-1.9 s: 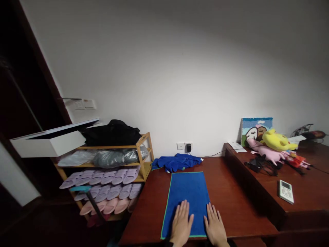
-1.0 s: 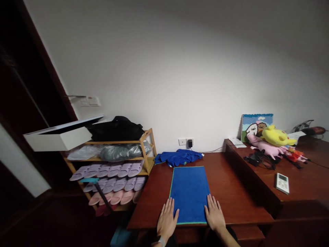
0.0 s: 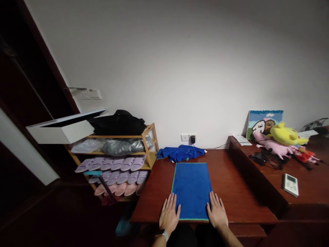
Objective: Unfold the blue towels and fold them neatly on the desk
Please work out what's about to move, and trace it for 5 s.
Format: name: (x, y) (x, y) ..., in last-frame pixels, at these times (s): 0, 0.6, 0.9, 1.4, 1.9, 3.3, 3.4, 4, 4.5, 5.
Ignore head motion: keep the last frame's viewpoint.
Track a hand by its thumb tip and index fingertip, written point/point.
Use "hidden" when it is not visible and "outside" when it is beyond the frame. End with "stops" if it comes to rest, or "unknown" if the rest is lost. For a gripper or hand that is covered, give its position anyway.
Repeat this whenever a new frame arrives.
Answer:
left hand: (179, 205)/(177, 193) (179, 205)/(177, 193) (179, 205)/(177, 193) (180, 207)/(176, 193) (179, 206)/(176, 192) (180, 206)/(177, 192) (179, 206)/(177, 193) (196, 176)/(197, 171) (202, 166)/(201, 162) (183, 166)/(182, 161)
right hand: (207, 203)/(210, 193) (207, 203)/(210, 193) (207, 203)/(210, 193) (207, 203)/(210, 193) (206, 202)/(210, 192) (207, 203)/(210, 193) (207, 202)/(210, 193) (202, 167)/(203, 163) stops

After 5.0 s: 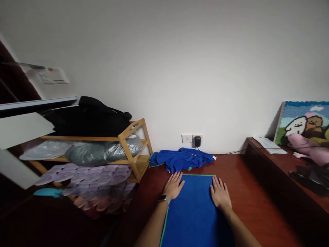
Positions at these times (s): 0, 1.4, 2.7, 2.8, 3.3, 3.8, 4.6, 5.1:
blue towel with green trim: (194, 209) (194, 209) (231, 226) (231, 223) (235, 224) (238, 236) (219, 232) (203, 231)
left hand: (183, 180)/(183, 172) (158, 208)/(160, 200) (145, 227)/(145, 214) (145, 226)/(146, 214) (146, 228)/(146, 214) (145, 229)/(145, 216) (198, 231)/(201, 212) (193, 216)/(193, 201)
right hand: (211, 185)/(213, 177) (211, 184)/(213, 177) (241, 217)/(236, 202) (238, 213)/(234, 199) (238, 217)/(238, 200) (244, 240)/(240, 219) (243, 222)/(240, 207) (224, 202)/(225, 190)

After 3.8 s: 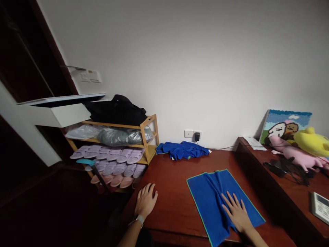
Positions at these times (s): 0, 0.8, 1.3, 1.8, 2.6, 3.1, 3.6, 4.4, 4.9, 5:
blue towel with green trim: (220, 202) (206, 197) (195, 195) stops
left hand: (154, 191)/(154, 184) (192, 196)/(195, 184) (189, 187)/(189, 178) (212, 182)/(212, 176) (178, 174)/(176, 167) (211, 184)/(210, 177) (181, 180)/(179, 173) (179, 180)/(179, 172) (218, 205)/(218, 193) (209, 202)/(207, 190)
right hand: (224, 204)/(223, 193) (224, 194)/(224, 186) (212, 180)/(214, 174) (213, 182)/(216, 175) (213, 182)/(218, 175) (214, 182)/(217, 175) (214, 181)/(218, 175) (219, 195)/(221, 187) stops

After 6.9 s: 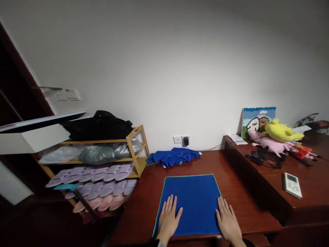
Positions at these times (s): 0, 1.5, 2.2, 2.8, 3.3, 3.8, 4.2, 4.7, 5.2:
blue towel with green trim: (192, 203) (192, 203) (192, 203) (192, 203) (192, 203) (192, 203) (188, 199) (209, 185) (211, 176)
left hand: (183, 208)/(177, 196) (202, 190)/(202, 181) (170, 186)/(167, 178) (206, 200)/(201, 187) (168, 208)/(163, 195) (149, 199)/(147, 191) stops
right hand: (216, 210)/(218, 199) (208, 182)/(210, 176) unknown

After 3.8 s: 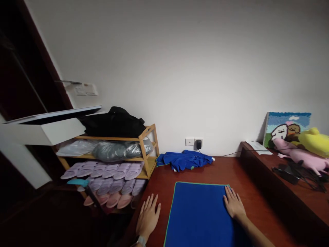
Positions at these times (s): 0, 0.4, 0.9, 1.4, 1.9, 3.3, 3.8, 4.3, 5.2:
blue towel with green trim: (202, 215) (204, 214) (229, 199) (231, 188) (213, 177) stops
blue towel with white tag: hidden hidden hidden hidden hidden (175, 167) (175, 167) (170, 167) (176, 160)
right hand: (224, 196)/(226, 187) (198, 208)/(200, 195) (218, 199)/(221, 189) (223, 191)/(225, 182) (200, 171)/(199, 168) (198, 163)/(196, 162) (192, 156)/(191, 151) (170, 162)/(169, 160) (177, 164)/(176, 162)

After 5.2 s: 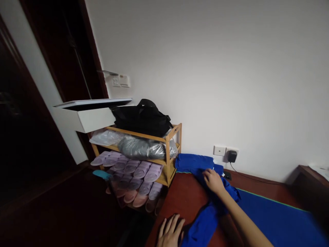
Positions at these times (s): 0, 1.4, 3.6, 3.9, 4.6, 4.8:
blue towel with green trim: (272, 221) (272, 221) (271, 199) (274, 201) stops
blue towel: (206, 221) (203, 219) (204, 232) (204, 232) outside outside
blue towel with white tag: (202, 168) (198, 163) stops
right hand: (205, 175)/(202, 171) (219, 208)/(212, 202) (264, 205)/(266, 195) (257, 215)/(253, 202) outside outside

